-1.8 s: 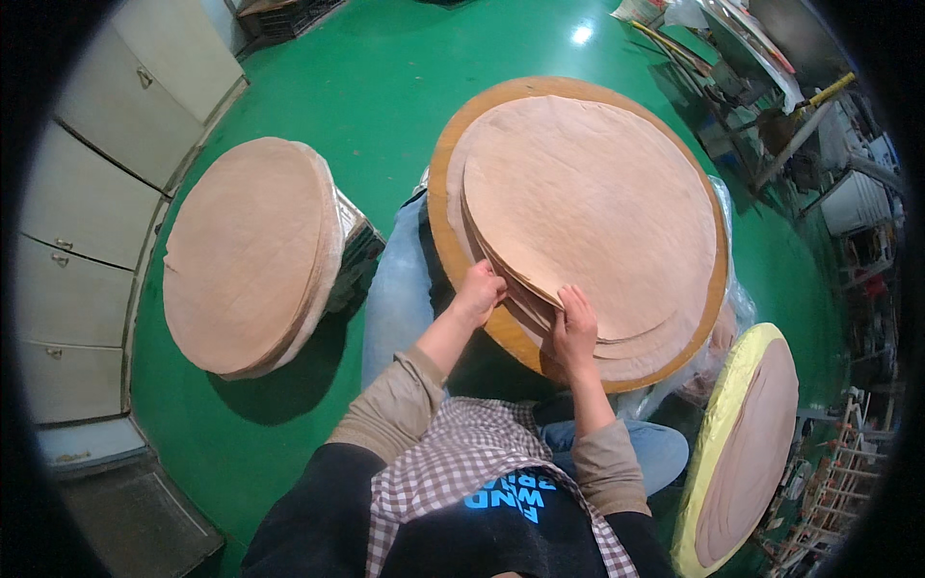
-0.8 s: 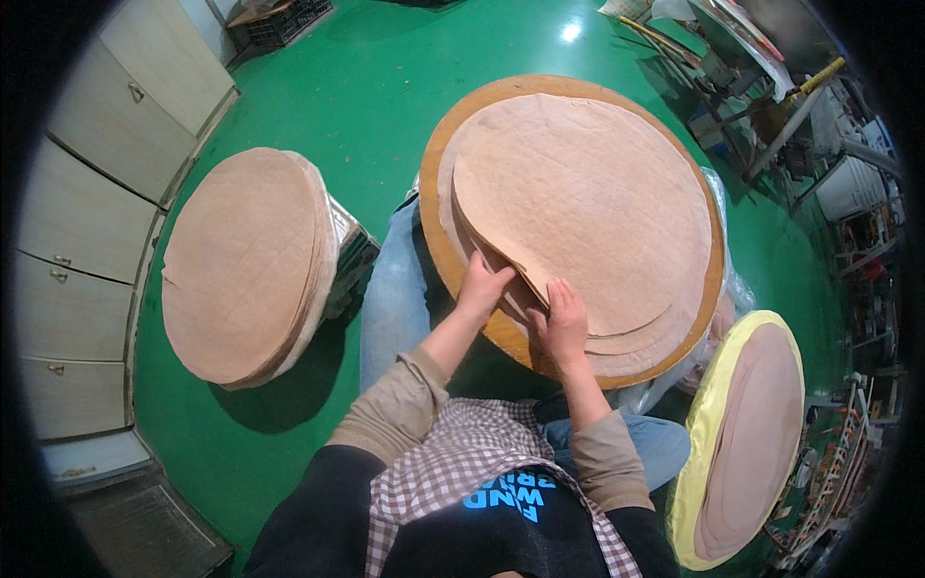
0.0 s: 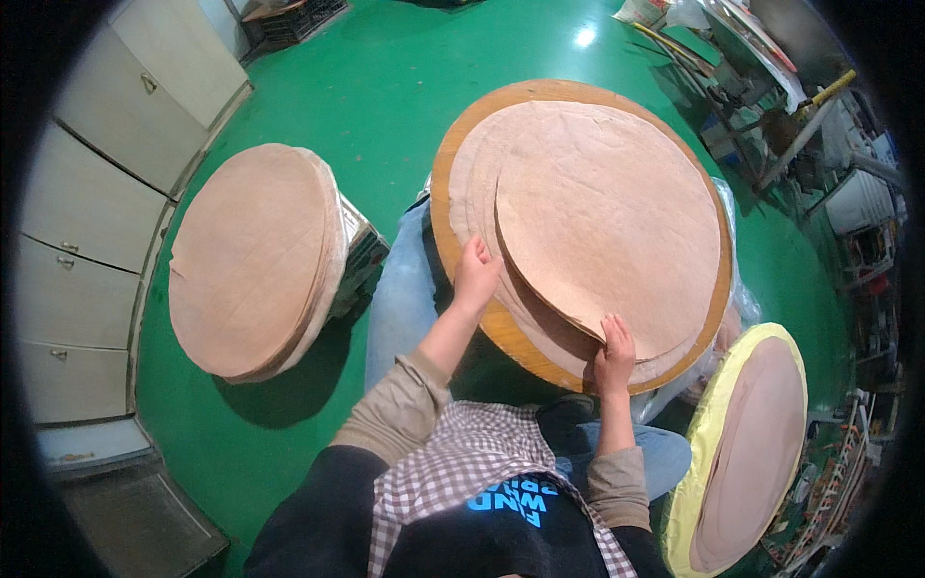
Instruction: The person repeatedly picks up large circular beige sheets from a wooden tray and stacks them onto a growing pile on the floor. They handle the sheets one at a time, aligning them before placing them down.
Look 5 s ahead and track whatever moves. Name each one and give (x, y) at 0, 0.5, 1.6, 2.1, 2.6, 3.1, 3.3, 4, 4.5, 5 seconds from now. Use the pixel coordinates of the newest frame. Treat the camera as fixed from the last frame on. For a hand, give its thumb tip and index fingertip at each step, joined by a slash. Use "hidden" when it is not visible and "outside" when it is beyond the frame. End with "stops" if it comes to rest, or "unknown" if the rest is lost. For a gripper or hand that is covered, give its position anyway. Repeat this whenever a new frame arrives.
stack of round beige sheets: (607, 234) (602, 235) (603, 255) (590, 257) (568, 282) (385, 209) (211, 240) (248, 265) stops
left hand: (497, 257)/(475, 235) (514, 265)/(518, 261) (472, 264)/(476, 235) (422, 255)/(422, 235) (444, 289)/(452, 284) (290, 232)/(285, 219) (131, 334)/(132, 317) (218, 362)/(210, 356) (216, 361)/(204, 358) (209, 358)/(206, 351)
right hand: (608, 343)/(604, 319) (581, 342)/(580, 316) (540, 386)/(528, 369) (590, 371)/(588, 366) (636, 393)/(633, 383) (555, 335)/(545, 326) (390, 214)/(381, 213) (335, 223)/(340, 220) (339, 228)/(342, 224) (347, 215)/(360, 192)

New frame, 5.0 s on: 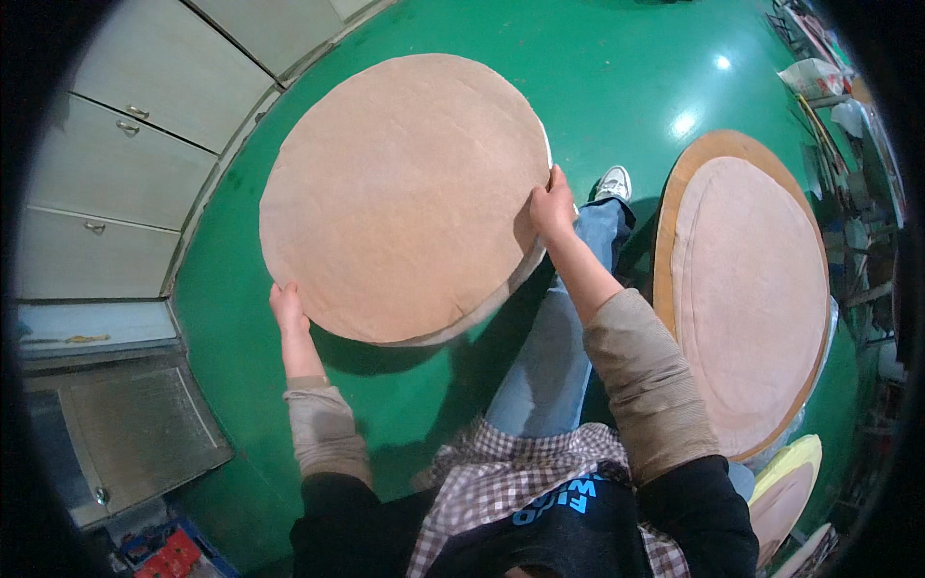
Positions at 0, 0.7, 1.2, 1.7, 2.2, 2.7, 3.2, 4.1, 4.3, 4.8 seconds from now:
stack of round beige sheets: (749, 301) (749, 301) (736, 304) (725, 299) (743, 294) (739, 300) (752, 303) (742, 312) (751, 303) (751, 301)
left hand: (293, 281)/(290, 271) (288, 278)/(271, 278) (572, 334)/(580, 314) (689, 336)/(681, 320) (665, 306)/(663, 292) (687, 326)/(689, 324) (676, 312)/(672, 287) (700, 360)/(702, 350) (695, 335)/(690, 321) (703, 309)/(684, 285)
right hand: (539, 186)/(557, 166) (554, 192)/(561, 175) (697, 380)/(692, 374) (683, 387)/(710, 364) (747, 384)/(752, 372) (709, 398)/(716, 384) (762, 400)/(771, 380) (706, 421)/(717, 407) (795, 417)/(799, 401) (728, 388)/(733, 374)

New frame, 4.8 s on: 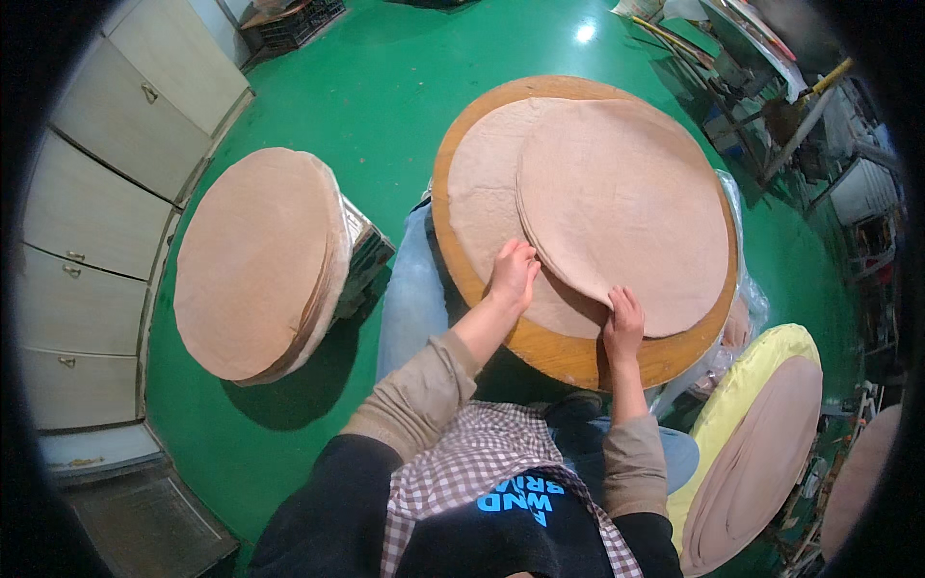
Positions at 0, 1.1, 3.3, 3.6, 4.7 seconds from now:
stack of round beige sheets: (619, 220) (619, 210) (573, 211) stops
left hand: (531, 248)/(515, 238) (571, 246)/(579, 250) (511, 273)/(502, 257) (520, 276)/(502, 258) (512, 272)/(485, 243)
right hand: (618, 310)/(612, 293) (606, 300)/(609, 279) (451, 253)/(451, 231) (449, 254)/(452, 247) (446, 241)/(448, 238)

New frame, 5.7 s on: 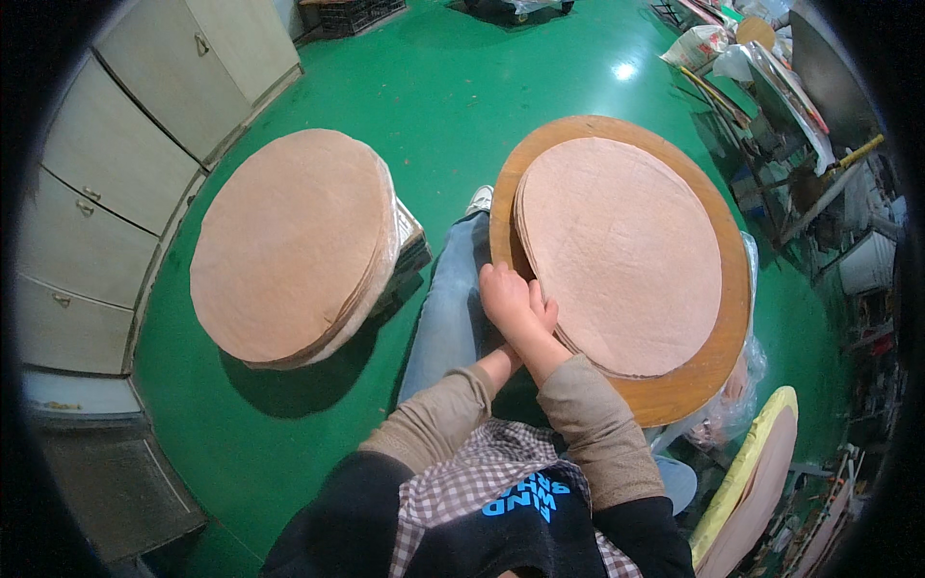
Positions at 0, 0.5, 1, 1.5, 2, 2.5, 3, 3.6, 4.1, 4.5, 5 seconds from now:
stack of round beige sheets: (619, 256) (618, 255) (619, 259) (612, 271) (608, 274) (611, 275) (610, 276) (605, 284) (610, 293) stops
left hand: (554, 304)/(535, 281) (555, 295)/(547, 288) (539, 298)/(535, 288) (510, 295)/(512, 280) (503, 300)/(504, 288) (500, 300)/(503, 284) (502, 304)/(505, 291) (531, 354)/(528, 340) (512, 279)/(516, 262) (502, 262)/(517, 258) (514, 257)/(512, 257)
right hand: (492, 282)/(493, 280) (573, 288)/(575, 290) (726, 382)/(719, 379) (653, 384)/(647, 370) (646, 379)/(652, 376) (662, 372)/(658, 365) (652, 367)/(653, 368) (636, 381)/(638, 374) (665, 391)/(666, 384) stops

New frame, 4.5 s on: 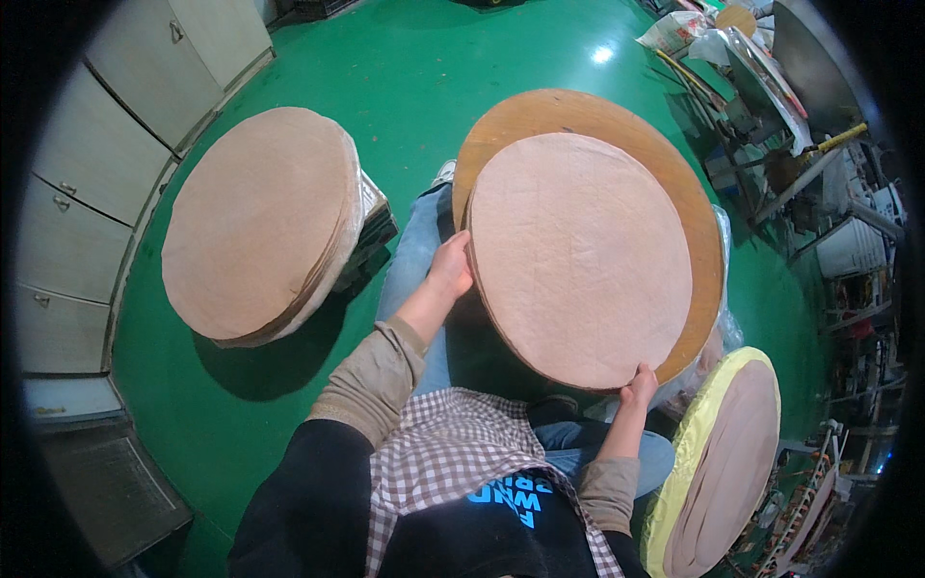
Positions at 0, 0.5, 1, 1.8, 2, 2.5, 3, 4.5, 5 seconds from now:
stack of round beige sheets: (580, 260) (580, 260) (579, 260) (245, 206) (262, 219) (262, 221) (262, 220) (266, 220) (282, 206)
left hand: (467, 231)/(482, 227) (478, 225)/(477, 226) (472, 222)/(469, 219) (165, 303)/(165, 300) (194, 324)/(193, 321) (196, 321)/(187, 318) (198, 318)/(194, 315) (189, 324)/(189, 322) (174, 328)/(156, 327)
right hand: (640, 361)/(639, 357) (639, 362)/(639, 356) (641, 363)/(640, 357) (350, 179)/(352, 185) (353, 193)/(363, 194) (354, 198)/(362, 196) (353, 201)/(359, 199) (358, 172)/(363, 161) (534, 272)/(523, 268)

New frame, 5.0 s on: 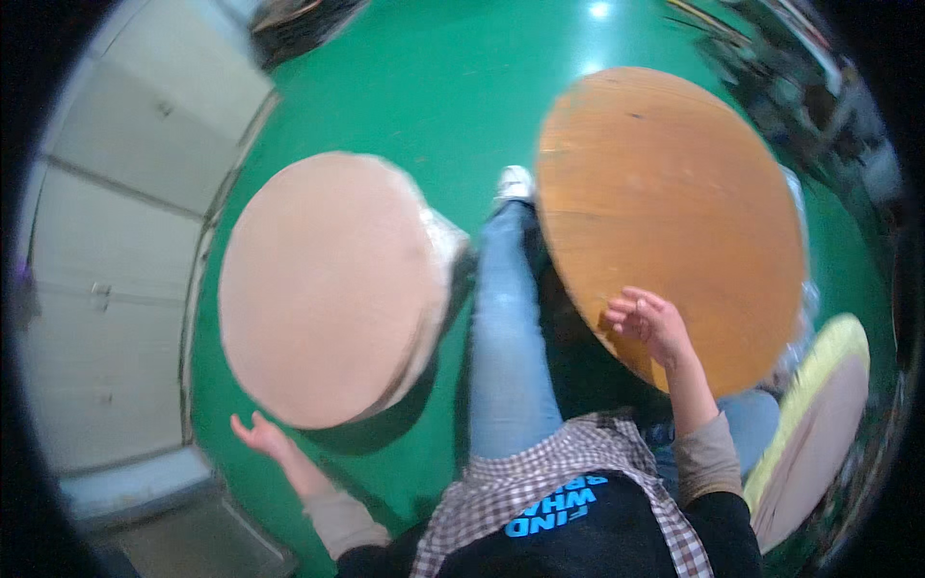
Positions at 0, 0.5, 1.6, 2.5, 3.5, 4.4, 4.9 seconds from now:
loose stack of round beige sheets: hidden (821, 488) (817, 459) (816, 461) (676, 234) (739, 271) (739, 271)
left hand: (255, 413)/(236, 415) (592, 328)/(605, 302) (784, 441)/(788, 434) (820, 382)/(819, 379) (537, 231)/(534, 221) (806, 429)/(804, 416) (814, 451)/(813, 448)
right hand: (632, 296)/(617, 289) (767, 445)/(762, 428) (777, 485)/(777, 470) (745, 537)/(752, 517) (743, 417)/(738, 398) (768, 511)/(765, 485) (781, 516)/(782, 488)

